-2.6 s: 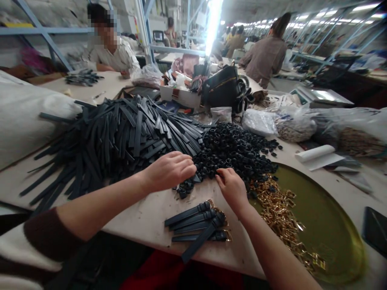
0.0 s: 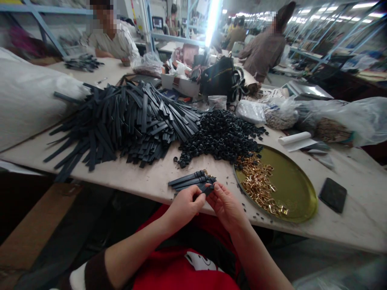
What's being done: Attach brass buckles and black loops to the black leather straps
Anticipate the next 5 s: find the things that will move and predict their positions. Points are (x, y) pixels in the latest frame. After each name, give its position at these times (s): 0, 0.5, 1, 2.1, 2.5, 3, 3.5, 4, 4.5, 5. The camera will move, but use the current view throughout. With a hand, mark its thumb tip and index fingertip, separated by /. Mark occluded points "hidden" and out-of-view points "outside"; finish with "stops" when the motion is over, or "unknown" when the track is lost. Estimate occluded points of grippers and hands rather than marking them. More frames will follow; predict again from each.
black leather strap: (203, 191) (203, 198) (211, 191) (202, 185) (201, 190) (195, 181) (200, 187) (196, 204) (201, 195) (207, 197)
small black loop: (212, 187) (207, 197) hidden hidden hidden hidden hidden hidden hidden hidden
brass buckle: hidden hidden hidden (212, 190) (206, 196) (204, 188) (207, 190) (203, 201) (197, 195) (203, 196)
left hand: (205, 195)/(202, 201) (204, 202)/(201, 209) (208, 193)/(208, 182) (209, 189)/(209, 190) (204, 195)/(205, 197) (200, 186)/(201, 189) (198, 189)/(199, 198) (203, 207)/(202, 210) (201, 199)/(197, 206) (208, 201)/(204, 206)
right hand: (216, 185)/(214, 184) (210, 199)/(208, 194) (207, 196)/(208, 186) (213, 189)/(209, 194) (207, 198)/(205, 200) (202, 197)/(204, 179) (209, 190)/(209, 186) (205, 202)/(205, 200) (205, 193)/(202, 198) (214, 191)/(210, 200)

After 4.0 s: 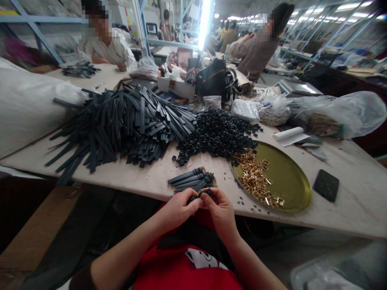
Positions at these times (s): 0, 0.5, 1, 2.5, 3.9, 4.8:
black leather strap: (195, 197) (200, 191) (205, 192) (197, 183) (195, 185) (203, 184)
brass buckle: (201, 194) (195, 190) (201, 190) (210, 168) hidden hidden
small black loop: hidden hidden hidden hidden (214, 156) (209, 177)
left hand: (201, 200)/(200, 203) (199, 193)/(196, 200) (206, 195)/(202, 200) (202, 167)/(200, 174) (197, 173)/(197, 179) (203, 186)/(208, 181)
right hand: (203, 195)/(203, 193) (203, 187)/(201, 193) (211, 185)/(208, 194) (223, 149)/(222, 149) (218, 160)/(216, 159) (209, 179)/(206, 179)

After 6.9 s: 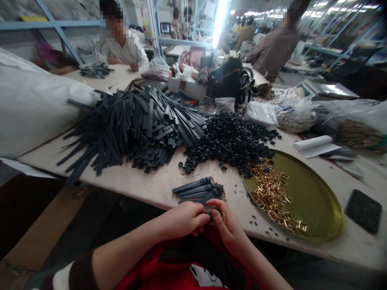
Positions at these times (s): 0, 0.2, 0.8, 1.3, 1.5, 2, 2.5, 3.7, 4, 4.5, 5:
black leather strap: (207, 211) (204, 206) (197, 210) (195, 202) (198, 203) (198, 203) (198, 203) (198, 203) hidden hidden hidden
black leather strap: hidden hidden hidden hidden hidden hidden (198, 198) (200, 192) (202, 205) (198, 209) (208, 198)
small black loop: hidden hidden hidden hidden hidden hidden (210, 185) (217, 186) (217, 199) (206, 206) hidden
left hand: (208, 216)/(205, 229) (206, 212)/(203, 221) (201, 217)/(197, 229) (195, 177)/(194, 180) (188, 151)/(190, 151) (183, 140)/(184, 141) (187, 206)/(201, 205) (202, 192)/(204, 199) (202, 210)/(200, 214) (198, 214)/(195, 224) (205, 202)/(209, 195)
right hand: (214, 212)/(207, 205) (210, 205)/(204, 200) (204, 208)/(198, 199) (202, 179)/(202, 183) (202, 178)/(201, 180) (201, 180)/(198, 177) (214, 180)/(208, 185) (219, 183)/(216, 180) (219, 196)/(217, 190) (208, 209)/(208, 201) (205, 203)/(210, 189)

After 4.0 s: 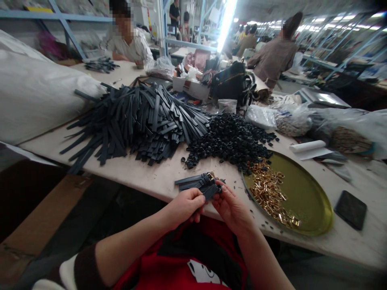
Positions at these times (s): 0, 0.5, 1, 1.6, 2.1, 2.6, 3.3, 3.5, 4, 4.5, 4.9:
black leather strap: (205, 194) (201, 198) (211, 189) (215, 182) (217, 184) (204, 188) (207, 197) (206, 200) (208, 198) (207, 199) (208, 209)
small black loop: (219, 189) (209, 196) hidden hidden hidden hidden hidden hidden hidden hidden hidden
brass buckle: hidden hidden hidden hidden (231, 190) (213, 197) (217, 193) (211, 197) (203, 199) (202, 201) (200, 206)
left hand: (206, 199)/(204, 203) (201, 203)/(198, 212) (209, 192)/(211, 187) (213, 185)/(209, 191) (220, 190)/(217, 197) (212, 196)/(209, 200) (204, 200)/(201, 211) (206, 204)/(204, 214) (205, 204)/(203, 208) (205, 207)/(201, 210) (204, 212)/(200, 217)
right hand: (222, 186)/(219, 182) (211, 197)/(210, 192) (209, 193)/(212, 181) (262, 172)/(261, 176) (237, 186)/(232, 188) (213, 203)/(212, 199) (217, 195)/(217, 195) (213, 200)/(213, 197) (204, 203)/(205, 198) (209, 201)/(208, 202) (207, 212)/(209, 210)

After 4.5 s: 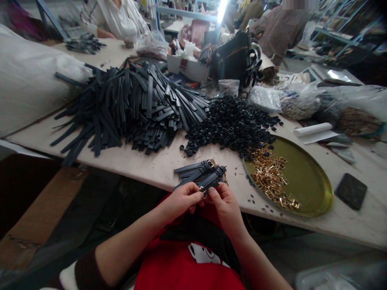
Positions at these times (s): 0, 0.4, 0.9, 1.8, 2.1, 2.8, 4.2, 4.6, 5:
black leather strap: (207, 187) (207, 194) (209, 185) (210, 188) (211, 194) (205, 196) (206, 210) (190, 181) (192, 180)
brass buckle: (201, 188) (200, 193) hidden hidden (210, 200) (215, 194) (222, 217) (217, 194) (213, 180)
small black loop: hidden hidden hidden (220, 186) (222, 196) (209, 196) hidden hidden hidden
left hand: (205, 195)/(201, 198) (205, 199)/(200, 205) (212, 184)/(211, 181) (219, 192)/(218, 199) (208, 203)/(215, 192) (208, 195)/(205, 193) (213, 220)/(206, 233) (194, 159)/(196, 158) (165, 116)/(162, 114)
right hand: (209, 188)/(208, 190) (207, 199)/(209, 197) (232, 170)/(222, 176) (224, 188)/(223, 184) (218, 199)/(217, 194) (211, 198)/(211, 199) (210, 215)/(200, 203) (209, 159)/(206, 159) (208, 162)/(208, 158)

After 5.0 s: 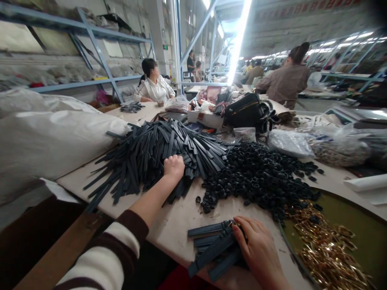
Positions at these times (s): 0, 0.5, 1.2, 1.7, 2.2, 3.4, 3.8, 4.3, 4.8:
brass buckle: (244, 267) (236, 234) (236, 234) hidden hidden hidden hidden hidden hidden
black leather strap: hidden hidden (163, 285) outside outside outside (243, 257) (247, 284) outside
small black loop: hidden hidden (256, 210) (240, 259) (248, 270) hidden hidden hidden hidden
brass buckle: hidden hidden hidden hidden hidden hidden hidden (264, 283) outside
left hand: (184, 165)/(182, 163) (174, 177)/(172, 176) (193, 224)/(193, 219) (236, 271)/(239, 272) (228, 265)/(236, 279) outside/(241, 267) (248, 262)/(247, 276) outside outside
right hand: (234, 228)/(233, 220) (255, 211)/(250, 204) (254, 213)/(255, 210) (244, 256)/(239, 249) (253, 267)/(253, 267) outside/(233, 283) (304, 224)/(305, 228) (272, 282)/(272, 286) outside/(242, 282)

